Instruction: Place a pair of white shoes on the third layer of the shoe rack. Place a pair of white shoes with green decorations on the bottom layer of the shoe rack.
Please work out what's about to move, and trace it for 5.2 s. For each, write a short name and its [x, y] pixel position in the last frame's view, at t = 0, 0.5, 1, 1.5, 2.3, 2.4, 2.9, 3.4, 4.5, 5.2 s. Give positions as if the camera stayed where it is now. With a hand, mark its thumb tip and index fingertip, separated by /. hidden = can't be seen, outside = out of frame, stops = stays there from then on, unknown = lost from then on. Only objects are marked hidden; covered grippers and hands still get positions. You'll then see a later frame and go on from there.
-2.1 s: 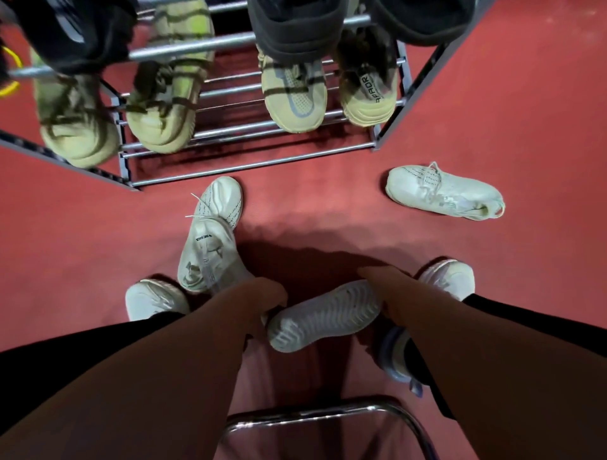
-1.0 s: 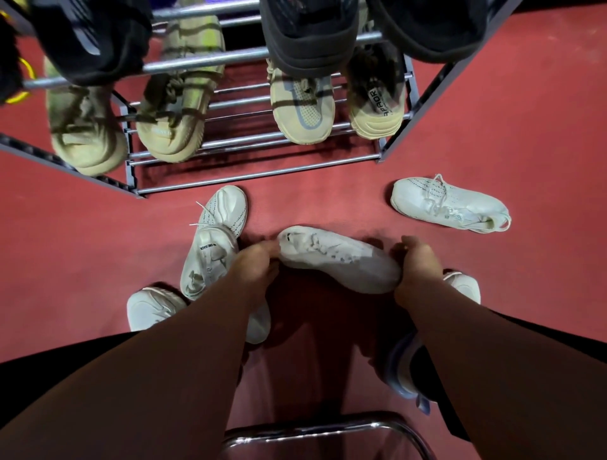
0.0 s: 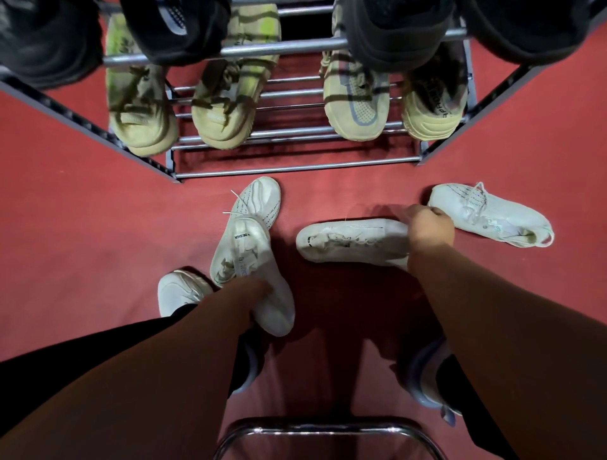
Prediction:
plain white sneaker: [358, 242] [360, 239] [364, 238] [380, 226] [405, 231] [416, 243] [461, 245] [417, 192] [393, 137] [391, 144]
plain white sneaker: [263, 273] [279, 250] [298, 202] [328, 239] [330, 239] [332, 243] [376, 214] [339, 181] [336, 140] [329, 134]
left hand: [272, 287]/[268, 290] [276, 267]/[277, 268] [304, 242]/[291, 233] [319, 273]/[317, 254] [322, 256]/[325, 247] [322, 249]/[326, 241] [353, 224]/[356, 205] [326, 232]/[323, 204] [327, 181]/[324, 165] [315, 210]/[319, 209]
right hand: [408, 211]/[405, 214] [340, 264]/[340, 272] [350, 241]/[340, 247] [354, 243]/[362, 235] [396, 245]/[395, 245] [418, 251]/[416, 246] [486, 244]/[470, 239] [421, 218]/[423, 211] [412, 147]/[405, 143] [460, 216]/[452, 218]

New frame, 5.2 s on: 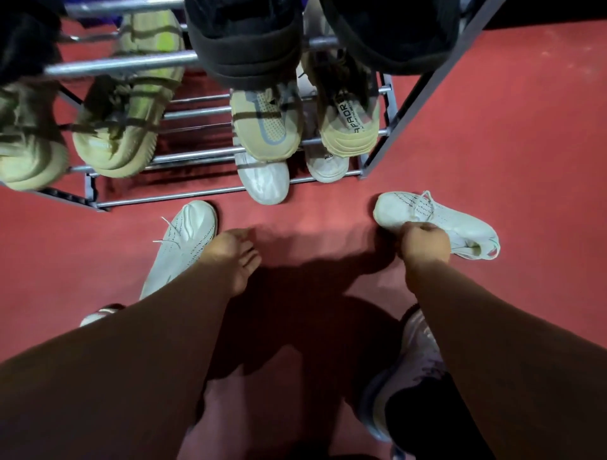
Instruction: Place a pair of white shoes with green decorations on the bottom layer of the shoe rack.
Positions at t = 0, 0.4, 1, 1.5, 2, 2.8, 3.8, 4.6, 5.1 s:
white sneaker with green trim: [177, 248] [177, 248] [178, 259] [176, 261] [181, 263] [187, 262] outside hidden outside
white sneaker with green trim: [436, 223] [436, 227] [333, 242] [318, 306] [310, 290] [310, 285] outside hidden [32, 282]
left hand: [249, 235]/[256, 232] [196, 263]/[196, 257] [174, 301]/[176, 302] [195, 291]/[176, 312] [180, 307]/[186, 307] [204, 300]/[203, 307] unknown
right hand: [403, 231]/[396, 233] [393, 249]/[406, 239] [339, 235]/[336, 246] [360, 271]/[371, 273] [324, 270]/[322, 270] [287, 328]/[297, 325] outside unknown

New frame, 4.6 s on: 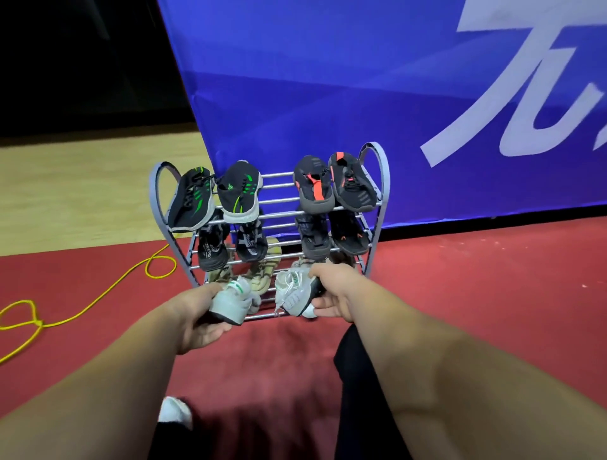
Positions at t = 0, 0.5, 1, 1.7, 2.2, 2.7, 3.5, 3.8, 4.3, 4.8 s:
white sneaker with green trim: [234, 301] [223, 328] [230, 317] [235, 313] [233, 314] [234, 314] [235, 313] [232, 314] [237, 306] [237, 307]
white sneaker with green trim: [296, 290] [265, 301] [262, 309] [266, 307] [266, 309] [268, 309] [269, 304] [269, 305] [264, 304] [263, 307]
left hand: [227, 291]/[233, 309] [219, 324]/[223, 330] [227, 320]/[230, 330] [233, 319]/[236, 327] [232, 318]/[235, 324] [231, 316]/[235, 321] [232, 312]/[235, 317] [231, 313]/[233, 314] [233, 313]/[234, 306] [237, 308]/[238, 309]
right hand: [312, 275]/[312, 279] [275, 292]/[275, 300] [274, 305]/[271, 311] [273, 325]/[273, 324] [272, 324]/[272, 317] [269, 325]/[271, 315] [270, 313]/[269, 314] [270, 309]/[270, 311] [266, 307]/[270, 300] [265, 315]/[269, 307]

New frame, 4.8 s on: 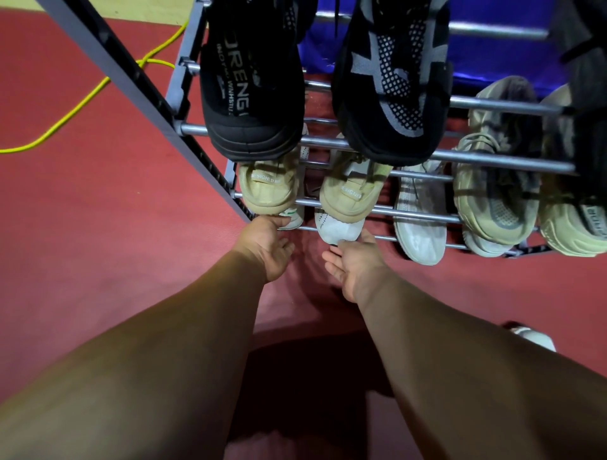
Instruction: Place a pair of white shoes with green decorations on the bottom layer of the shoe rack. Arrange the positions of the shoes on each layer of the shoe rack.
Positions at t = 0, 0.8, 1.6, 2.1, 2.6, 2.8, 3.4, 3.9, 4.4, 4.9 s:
left hand: [294, 223]/[292, 217] [296, 249]/[275, 252] unknown
right hand: [341, 244]/[348, 225] [362, 270]/[359, 276] unknown

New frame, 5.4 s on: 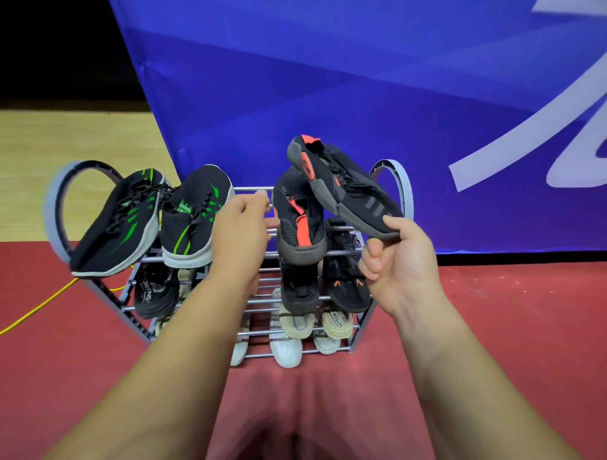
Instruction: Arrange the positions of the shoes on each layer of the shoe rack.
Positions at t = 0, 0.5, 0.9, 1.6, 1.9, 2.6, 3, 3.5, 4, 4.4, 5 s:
black sneaker with orange accents: [345, 187] [310, 216] [316, 167] [350, 201] [352, 213] [348, 209] [345, 209] stops
black sneaker with orange accents: [299, 215] [299, 215] [299, 215] [299, 215] [298, 210] [299, 209] [298, 209] [295, 212] [264, 214] stops
left hand: [261, 194]/[272, 206] [230, 182]/[240, 189] [268, 199]/[273, 191] [309, 214]/[305, 215] [325, 253]/[292, 215] [318, 254]/[293, 221] [317, 253]/[296, 223] [311, 249]/[296, 221] [147, 222]/[146, 215] [82, 250]/[62, 248] [105, 265]/[90, 259]
right hand: [379, 222]/[374, 227] [386, 212]/[381, 233] [342, 195]/[332, 205] [370, 217]/[353, 204] [362, 223]/[365, 220] [331, 250]/[364, 210] [332, 244]/[354, 222] [341, 225]/[351, 222] [228, 256]/[228, 259] [184, 238]/[218, 225] [201, 245]/[203, 231]

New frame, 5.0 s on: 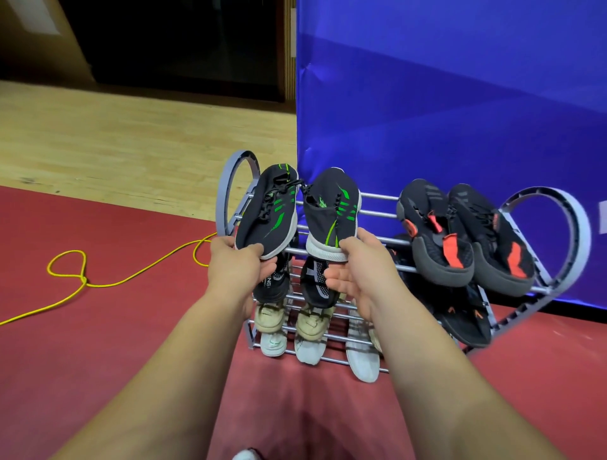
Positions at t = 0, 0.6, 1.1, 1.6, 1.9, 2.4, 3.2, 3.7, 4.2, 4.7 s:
black sneaker with green stripes: [268, 211] [270, 164] [312, 233] [294, 201] [264, 200] [266, 208] [273, 205] [281, 206] stops
left hand: [257, 248]/[243, 241] [228, 220]/[225, 201] [222, 197]/[246, 196] [282, 199]/[280, 190] [276, 229]/[266, 205] [271, 249]/[263, 215] [282, 242]/[247, 206] [288, 243]/[258, 206] [293, 242]/[263, 206] [293, 242]/[264, 206]
right hand: [344, 247]/[341, 233] [376, 194]/[363, 206] [382, 213]/[360, 220] [321, 226]/[308, 215] [274, 236]/[270, 221] [324, 211]/[324, 197] [314, 244]/[339, 236] [308, 246]/[336, 235] [308, 247]/[336, 233] [306, 249]/[331, 236]

